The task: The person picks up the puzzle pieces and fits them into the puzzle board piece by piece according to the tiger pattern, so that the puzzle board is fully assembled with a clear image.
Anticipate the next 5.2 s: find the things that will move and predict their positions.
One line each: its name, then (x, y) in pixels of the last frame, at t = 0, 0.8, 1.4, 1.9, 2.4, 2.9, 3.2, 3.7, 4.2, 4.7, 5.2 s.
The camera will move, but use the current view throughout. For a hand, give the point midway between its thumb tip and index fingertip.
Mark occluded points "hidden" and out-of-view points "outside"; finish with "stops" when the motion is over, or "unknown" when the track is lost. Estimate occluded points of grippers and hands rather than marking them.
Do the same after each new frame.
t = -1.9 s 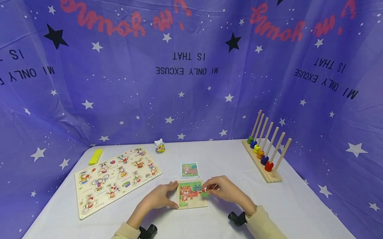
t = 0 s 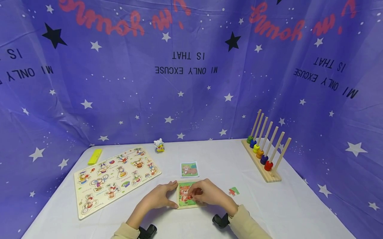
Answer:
right hand: (189, 199) (189, 200) (190, 201) (190, 201) (190, 201) (201, 195) (212, 190) (227, 191) (233, 192) (235, 193) (233, 189)

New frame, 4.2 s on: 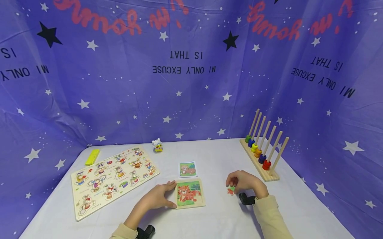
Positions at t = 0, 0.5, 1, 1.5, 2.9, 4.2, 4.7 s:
green and orange jigsaw corner piece: (231, 190) (232, 190) (230, 188) (220, 183) (202, 191) (198, 198) (198, 199)
right hand: (231, 191) (233, 192) (232, 189) (219, 185) (200, 192) (195, 199) (194, 198)

